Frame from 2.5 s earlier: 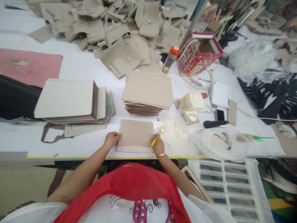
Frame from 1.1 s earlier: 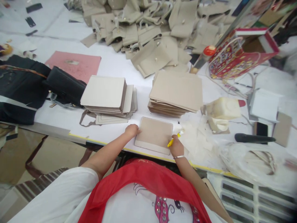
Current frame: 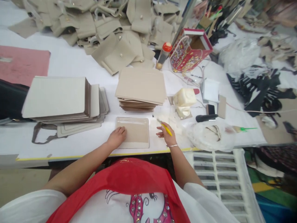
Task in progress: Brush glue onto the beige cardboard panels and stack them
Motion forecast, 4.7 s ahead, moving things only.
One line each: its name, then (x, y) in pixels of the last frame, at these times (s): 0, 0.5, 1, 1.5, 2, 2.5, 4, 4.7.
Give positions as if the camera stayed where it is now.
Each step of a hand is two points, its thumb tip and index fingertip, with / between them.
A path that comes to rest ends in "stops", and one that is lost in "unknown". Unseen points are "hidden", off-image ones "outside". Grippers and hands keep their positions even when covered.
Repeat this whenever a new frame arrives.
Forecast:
yellow glue brush: (165, 127) (161, 140) (166, 136) (164, 131) (152, 123) (149, 121) (155, 128) (150, 134)
light grey rounded panel: (56, 97) (56, 97) (56, 97) (56, 97) (56, 97) (56, 97) (55, 94) (130, 135)
thin white strip: hidden hidden (157, 137) (147, 132) (133, 124) (132, 120) (132, 120) hidden
left hand: (125, 137)/(127, 132) (130, 137)/(132, 132) (154, 135)/(154, 135) (146, 133)/(142, 134) (123, 126)/(120, 126) (120, 118)/(118, 121) (74, 116)/(62, 103) (133, 152)/(138, 149)
right hand: (161, 127)/(161, 124) (159, 141)/(157, 138) (162, 136)/(161, 133) (158, 133)/(160, 129) (147, 123)/(149, 120) (145, 121)/(148, 119) (149, 129)/(152, 125) (144, 136)/(147, 132)

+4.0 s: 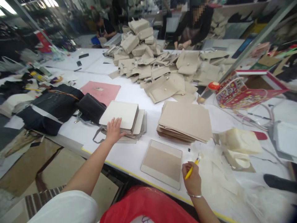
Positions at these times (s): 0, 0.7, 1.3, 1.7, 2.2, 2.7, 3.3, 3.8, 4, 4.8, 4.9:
yellow glue brush: (192, 168) (184, 173) (229, 173) (266, 173) (285, 187) (239, 143) (197, 102) (233, 127) (246, 152) (224, 143) (221, 141)
beige cardboard panel: (186, 120) (186, 120) (186, 120) (186, 120) (186, 120) (186, 120) (186, 120) (186, 120) (186, 120) (167, 97) (174, 106)
light grey rounded panel: (119, 115) (161, 164) (166, 168) stops
left hand: (124, 131)/(122, 121) (160, 187)/(166, 185) (161, 181)/(163, 183) (163, 181)/(161, 180) (180, 165)/(185, 161) (192, 141)/(195, 135) (191, 138)/(194, 134) (192, 139)/(193, 132) (193, 139)/(192, 134) (162, 108)/(157, 105) (159, 117)/(154, 112)
right hand: (184, 166)/(188, 163) (176, 172)/(180, 169) unknown

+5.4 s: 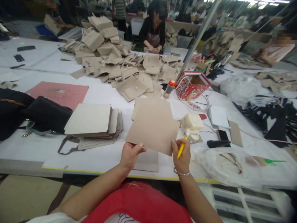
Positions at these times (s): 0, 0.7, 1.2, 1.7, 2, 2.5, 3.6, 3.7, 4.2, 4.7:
yellow glue brush: (183, 146) (159, 157) (158, 155) (159, 154) (157, 154) (157, 153) (150, 142) (141, 139) (166, 144) (174, 160)
beige cardboard panel: (153, 129) (141, 151) (140, 149) (140, 150) (140, 150) (140, 150) stops
left hand: (142, 142)/(139, 135) (124, 154)/(124, 158) (124, 154)/(123, 159) (126, 154)/(123, 159) (126, 154)/(123, 159) (123, 151)/(122, 150) (138, 158)/(140, 153) stops
right hand: (174, 143)/(178, 141) (156, 155)/(157, 154) (155, 153)/(156, 152) (156, 154)/(156, 153) (155, 154)/(156, 152) (154, 153)/(155, 152) (151, 138)/(148, 139) (142, 136)/(140, 138) (162, 142)/(162, 142) (171, 159)/(172, 157)

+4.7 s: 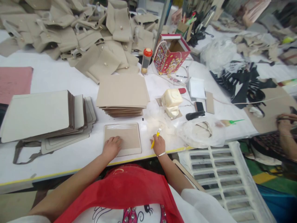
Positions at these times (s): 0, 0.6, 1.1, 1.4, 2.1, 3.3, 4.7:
yellow glue brush: (155, 139) (152, 137) (142, 133) (136, 125) (135, 124) (125, 140) (111, 71)
light grey rounded panel: (36, 115) (36, 115) (36, 115) (36, 115) (36, 115) (78, 140) (121, 151)
thin white strip: hidden (140, 134) (124, 133) (119, 128) (118, 126) (115, 127) hidden
left hand: (120, 146)/(122, 140) (139, 133)/(138, 133) (114, 133)/(113, 135) (107, 128)/(107, 131) (106, 126)/(106, 130) (90, 157)/(96, 153) (134, 115)/(132, 101)
right hand: (153, 139)/(154, 136) (148, 139)/(149, 136) (138, 134)/(139, 130) (132, 126)/(134, 123) (131, 124)/(134, 121) (119, 145)/(122, 139) (104, 74)/(107, 78)

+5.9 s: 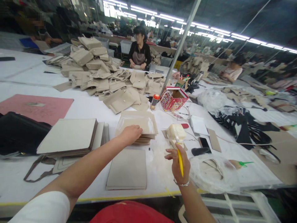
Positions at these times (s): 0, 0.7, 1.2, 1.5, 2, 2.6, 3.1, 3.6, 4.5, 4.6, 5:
yellow glue brush: (179, 158) (156, 169) (148, 167) (147, 167) (146, 165) (147, 165) (149, 162) (126, 149) (159, 166) (158, 166) (158, 169)
beige cardboard panel: (136, 123) (128, 160) (127, 163) stops
left hand: (139, 134)/(139, 133) (110, 169)/(111, 164) (109, 166)/(110, 170) (110, 166)/(110, 170) (111, 166)/(109, 170) (111, 166)/(109, 170) (110, 164)/(108, 163) (124, 171)/(126, 161) (126, 171)/(128, 163) (126, 171)/(128, 163) (146, 165)/(144, 164)
right hand: (174, 152)/(173, 145) (148, 168)/(152, 165) (143, 166)/(145, 166) (142, 166)/(145, 165) (143, 166)/(144, 164) (143, 166)/(144, 163) (143, 165)/(147, 161) (124, 146)/(123, 147) (157, 167)/(158, 163) (157, 166)/(156, 163) (154, 166)/(153, 165)

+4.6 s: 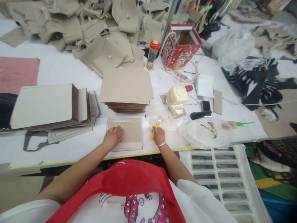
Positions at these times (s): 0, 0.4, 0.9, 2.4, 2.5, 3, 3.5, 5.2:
yellow glue brush: (155, 131) (154, 134) (141, 134) (138, 120) (139, 119) (137, 127) (139, 131) hidden
light grey rounded panel: (43, 105) (43, 105) (43, 105) (43, 105) (43, 105) (43, 105) (40, 107) (117, 139)
thin white strip: hidden (145, 131) (132, 135) (121, 120) (122, 120) (121, 119) (119, 120) hidden
left hand: (122, 137)/(123, 130) (140, 132)/(139, 131) (130, 134)/(131, 135) (109, 120)/(108, 123) (108, 120)/(107, 121) (113, 131)/(110, 122) (47, 126)/(49, 116) (132, 112)/(135, 104)
right hand: (154, 131)/(153, 128) (149, 132)/(149, 131) (135, 136)/(137, 131) (135, 119)/(138, 116) (136, 119)/(140, 115) (136, 128)/(136, 122) (133, 131)/(135, 125) unknown

